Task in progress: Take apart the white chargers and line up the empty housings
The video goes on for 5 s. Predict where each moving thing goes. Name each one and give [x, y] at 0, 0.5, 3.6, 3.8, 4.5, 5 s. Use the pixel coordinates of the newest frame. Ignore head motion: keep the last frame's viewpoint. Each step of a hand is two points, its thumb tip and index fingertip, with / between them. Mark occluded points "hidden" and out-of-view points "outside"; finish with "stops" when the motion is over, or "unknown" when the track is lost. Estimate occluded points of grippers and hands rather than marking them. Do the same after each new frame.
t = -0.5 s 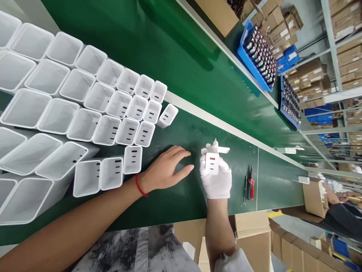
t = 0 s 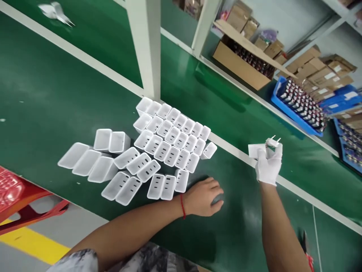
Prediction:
white charger with loose plug cap: [260, 151] outside stops
row of white empty housings: hidden hidden outside [251, 215] [244, 212] [243, 201]
left hand: [223, 203]/[223, 196] [221, 202]/[222, 197] [230, 214]/[230, 198] [230, 215]/[232, 192] [228, 213]/[234, 199] [240, 204]/[231, 188]
right hand: [259, 148]/[273, 141] [245, 156]/[267, 148] outside [251, 237]/[239, 225] [242, 234]/[260, 216] [246, 231]/[263, 212]

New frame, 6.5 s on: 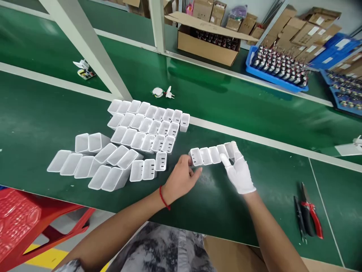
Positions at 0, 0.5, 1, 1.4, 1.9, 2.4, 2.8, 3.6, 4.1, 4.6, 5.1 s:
row of white empty housings: [214, 155] [203, 144] [198, 140] [197, 140] hidden hidden hidden hidden hidden hidden hidden
white charger housing: hidden hidden hidden hidden hidden [198, 161] [211, 175] stops
circuit board with white plug cap: [161, 92] [161, 92] [161, 92] [161, 92] [161, 92] [161, 92] [161, 92] [207, 112] [199, 154] [201, 159] [202, 157]
left hand: [201, 169]/[194, 166] [198, 172]/[189, 148] [200, 173]/[199, 158] [213, 209]/[210, 204] [215, 238]/[209, 226] [205, 198]/[202, 196] [208, 184]/[214, 169] [203, 182]/[208, 162] stops
right hand: [222, 154]/[233, 142] [208, 152]/[224, 137] [201, 152]/[211, 132] [195, 151]/[200, 131] [177, 165]/[187, 142] [193, 168]/[201, 143] [224, 146]/[229, 129] [236, 133]/[236, 118] [226, 185]/[230, 163] [213, 179]/[212, 166] [213, 175]/[213, 164]

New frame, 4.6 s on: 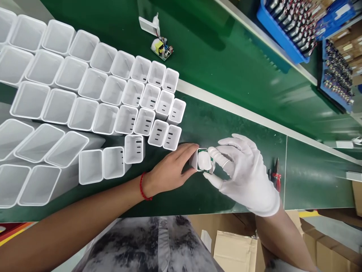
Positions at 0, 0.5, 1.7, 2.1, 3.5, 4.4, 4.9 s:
white charger housing: [200, 160] [201, 160] [202, 154] [205, 155] [213, 159] [255, 122] [266, 62]
circuit board with white plug cap: [206, 160] [204, 151] [205, 143] [196, 152] [210, 159] [281, 96] [272, 46]
left hand: [194, 166]/[201, 147] [193, 166]/[202, 148] [193, 165]/[202, 145] [196, 169]/[200, 144] [198, 165]/[205, 155] [196, 163]/[200, 151] [194, 162]/[200, 153]
right hand: [208, 169]/[208, 153] [209, 164]/[210, 151] [198, 163]/[205, 153] [208, 168]/[217, 160] [221, 159]/[216, 143] [255, 125]/[244, 114] [237, 87]/[247, 76]

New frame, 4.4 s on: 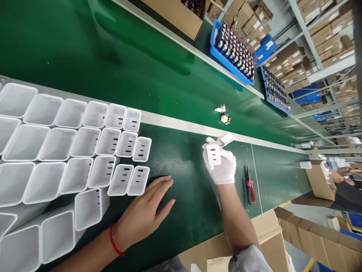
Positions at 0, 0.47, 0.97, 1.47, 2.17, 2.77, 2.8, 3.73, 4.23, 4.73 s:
white charger housing: [214, 155] [214, 105] [227, 146] stops
white charger housing: [138, 181] [138, 181] [138, 181] [138, 181] [170, 197] [169, 194] stops
circuit board with white plug cap: [224, 140] [214, 97] [225, 144] stops
circuit board with white plug cap: [225, 116] [225, 116] [239, 116] [233, 138] [204, 240] [166, 208] [167, 206] [172, 195] [170, 197] [166, 193]
left hand: [171, 198]/[174, 183] [169, 197]/[175, 184] [168, 196]/[176, 185] [157, 209]/[166, 193] [174, 207]/[174, 180] [172, 202]/[172, 177] stops
right hand: [220, 149]/[210, 140] [203, 112]/[210, 101] [232, 126]/[235, 118] unknown

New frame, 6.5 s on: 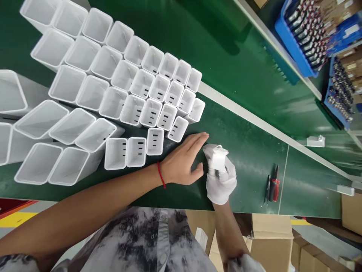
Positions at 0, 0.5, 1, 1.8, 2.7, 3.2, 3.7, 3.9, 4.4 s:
white charger housing: [214, 156] [201, 161] [198, 165] [203, 163] [238, 147] [252, 98] [249, 98] stops
circuit board with white plug cap: [218, 159] [198, 162] [191, 162] [199, 156] [244, 133] [266, 91] [255, 86] stops
left hand: [201, 166]/[212, 137] [205, 164]/[211, 153] [202, 162]/[207, 152] [206, 162]/[210, 138] [202, 158]/[208, 148] [203, 160]/[207, 153] [205, 163]/[207, 152] [203, 165]/[205, 158] [173, 148]/[174, 144]
right hand: [215, 167]/[224, 156] [218, 164]/[220, 151] [223, 159]/[215, 148] [205, 163]/[210, 146] [248, 139]/[241, 128] [254, 89]/[262, 82] [228, 121]/[238, 108] [221, 133]/[225, 124] [223, 132]/[225, 125]

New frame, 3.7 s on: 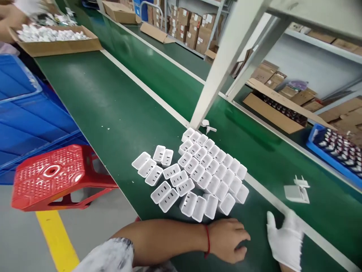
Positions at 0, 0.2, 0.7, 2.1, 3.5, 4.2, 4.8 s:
white charger housing: [227, 204] [227, 204] [229, 201] [253, 270] [248, 252] [247, 252] [254, 251]
circuit board with white plug cap: [208, 125] [208, 125] [208, 125] [238, 149] [257, 260] [253, 259] [256, 248]
left hand: [247, 254]/[248, 239] [246, 255]/[247, 246] [226, 217]/[224, 213] outside/[252, 257] [243, 259]/[255, 242] stops
right hand: [272, 212]/[283, 203] [265, 223]/[268, 215] [267, 224]/[269, 216] [232, 150]/[238, 152] [271, 268]/[273, 262] [258, 264]/[263, 244] [243, 259]/[262, 250]

